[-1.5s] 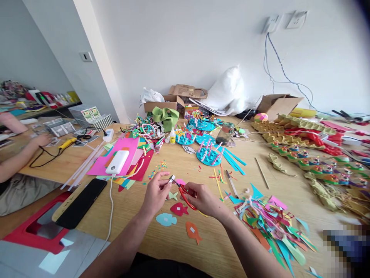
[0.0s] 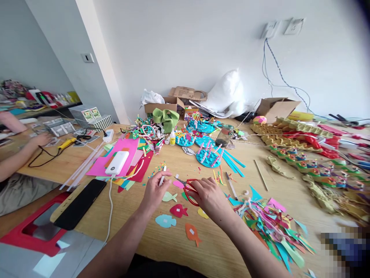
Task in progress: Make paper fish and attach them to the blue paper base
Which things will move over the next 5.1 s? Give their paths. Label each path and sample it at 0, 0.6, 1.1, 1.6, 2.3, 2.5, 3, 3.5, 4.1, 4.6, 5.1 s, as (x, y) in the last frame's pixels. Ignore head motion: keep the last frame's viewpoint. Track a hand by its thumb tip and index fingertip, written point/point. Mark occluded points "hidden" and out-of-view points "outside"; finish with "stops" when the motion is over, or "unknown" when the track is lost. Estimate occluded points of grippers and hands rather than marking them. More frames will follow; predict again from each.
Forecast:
white tape roll: (162, 178) (163, 170) (173, 173) (172, 171) (151, 142) (152, 141) (152, 142) (151, 142) (152, 142) (162, 147) (169, 153)
red-handled scissors: (189, 190) (193, 195) (203, 188) (211, 182) stops
small white piece of tape: (177, 176) (177, 172) (177, 168) (178, 169) (181, 181) stops
left hand: (171, 180)/(172, 177) (172, 177)/(172, 177) (176, 170)/(177, 168) (176, 171)/(178, 169) (160, 141)/(160, 137) (161, 141)/(160, 136) (160, 141)/(160, 136) (160, 141)/(160, 136) (161, 141)/(161, 136) (162, 143)/(159, 133) (171, 159)/(176, 151)
right hand: (188, 190)/(190, 187) (193, 195)/(197, 193) (197, 177)/(196, 178) (180, 171)/(180, 175) (183, 183)/(183, 185) (183, 184)/(183, 185) (183, 183)/(183, 185) (183, 184)/(183, 184) (182, 183)/(186, 182) (182, 180)/(186, 184) (185, 179)/(187, 182)

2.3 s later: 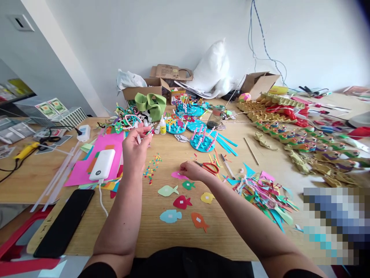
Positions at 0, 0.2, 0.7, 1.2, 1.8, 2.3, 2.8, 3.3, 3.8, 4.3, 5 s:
white tape roll: (140, 137) (141, 136) (141, 137) (141, 137) (141, 137) (155, 141) (161, 144) stops
left hand: (152, 135)/(151, 130) (153, 135)/(151, 128) (152, 134)/(150, 128) (152, 134)/(150, 128) (152, 134)/(151, 128) (154, 136)/(148, 124) (164, 150)/(169, 140) (188, 182)/(188, 166) (161, 207)/(153, 193) (157, 207)/(149, 195) (170, 174)/(167, 165)
right hand: (181, 174)/(181, 175) (182, 174)/(182, 175) (181, 174)/(181, 175) (182, 174)/(181, 174) (181, 174)/(184, 172) (180, 170)/(184, 173) (182, 169)/(185, 172) (239, 189)/(236, 195) (241, 225)/(240, 220) (235, 222)/(232, 219) (209, 165)/(210, 165)

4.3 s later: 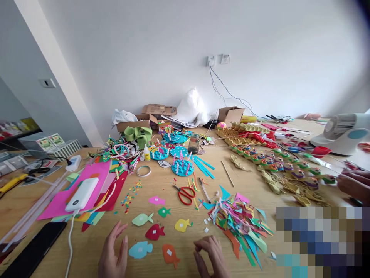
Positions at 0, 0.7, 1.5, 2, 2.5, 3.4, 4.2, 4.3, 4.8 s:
round blue paper base with pink strips: (182, 167) (182, 167) (182, 167) (184, 167) (163, 181) stops
left hand: (126, 237)/(121, 223) (144, 199)/(143, 190) (167, 175)/(166, 168) (172, 173)/(171, 166) (152, 189)/(150, 182) (145, 196)/(146, 188) (146, 203)/(150, 195) (145, 204)/(152, 195) (146, 208)/(155, 196)
right hand: (198, 248)/(194, 244) (185, 189)/(187, 189) (191, 165)/(193, 165) (194, 167)/(194, 167) (177, 180)/(174, 180) (180, 190)/(178, 190) (172, 202)/(170, 203) (170, 202)/(167, 203) (164, 205)/(157, 202)

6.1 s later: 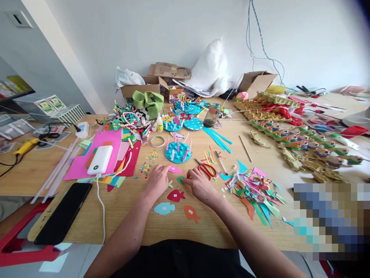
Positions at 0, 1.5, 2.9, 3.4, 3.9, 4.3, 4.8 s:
left hand: (164, 174)/(173, 166) (177, 185)/(185, 179) (170, 201)/(176, 198) (166, 199)/(176, 197) (157, 198)/(167, 198) (159, 214)/(168, 211) (156, 196)/(165, 192)
right hand: (188, 181)/(180, 182) (213, 187)/(198, 182) (182, 203)/(176, 198) (202, 203)/(186, 198) (199, 216)/(187, 212) (196, 213)/(187, 215) (199, 215)/(189, 213)

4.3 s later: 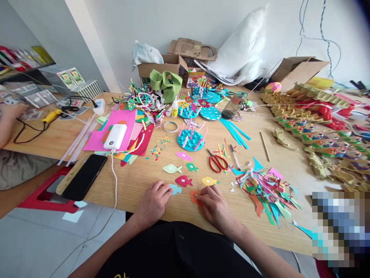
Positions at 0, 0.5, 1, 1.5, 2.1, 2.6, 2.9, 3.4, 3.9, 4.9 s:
left hand: (167, 193)/(175, 192) (165, 177)/(175, 175) (166, 174)/(174, 171) (167, 174)/(175, 172) (167, 174)/(175, 171) (166, 172)/(174, 170) (170, 163)/(179, 159) (177, 153)/(182, 151) (179, 154)/(185, 151) (180, 155)/(186, 151)
right hand: (203, 199)/(193, 199) (206, 201)/(195, 198) (208, 200)/(198, 198) (212, 188)/(198, 176) (197, 170)/(190, 171) (218, 159)/(220, 164) (213, 149)/(212, 150) (210, 115)/(207, 114) (183, 116)/(183, 118) (182, 114)/(181, 117)

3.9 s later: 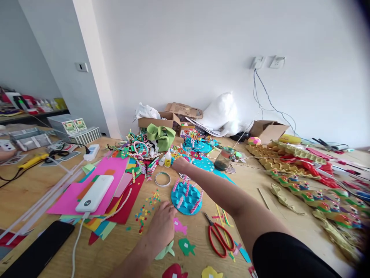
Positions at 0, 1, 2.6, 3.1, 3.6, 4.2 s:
right hand: (176, 167)/(176, 170) (175, 166)/(174, 169) (225, 226)/(228, 230) (220, 259)/(218, 253) (212, 266)/(210, 266) (213, 263)/(210, 260)

